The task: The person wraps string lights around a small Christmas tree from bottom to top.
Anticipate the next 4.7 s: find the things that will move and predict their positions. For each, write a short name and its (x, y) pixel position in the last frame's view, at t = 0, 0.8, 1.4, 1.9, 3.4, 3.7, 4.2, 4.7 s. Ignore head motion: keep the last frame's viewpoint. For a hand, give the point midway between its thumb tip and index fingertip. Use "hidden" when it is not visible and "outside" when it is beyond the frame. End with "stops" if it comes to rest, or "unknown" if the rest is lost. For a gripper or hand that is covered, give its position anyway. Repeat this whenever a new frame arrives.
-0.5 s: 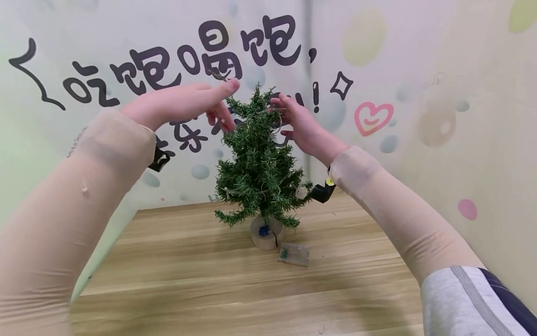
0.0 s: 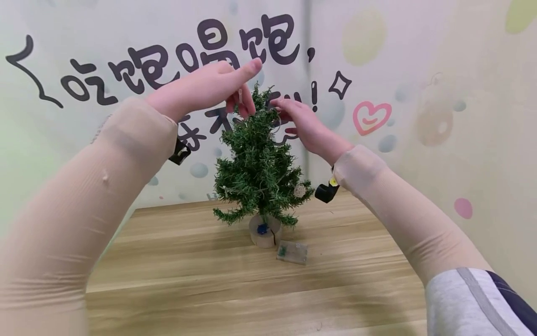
wire string lights with small woven balls: (265, 117) (272, 116) (281, 132) (271, 147) (246, 160) (245, 163) (247, 164) hidden
left hand: (253, 92) (263, 81) (285, 119) (278, 133) (211, 218) (213, 222) (215, 221) unknown
right hand: (272, 103) (272, 105) (279, 126) (271, 141) (264, 129) (263, 137) (264, 144) unknown

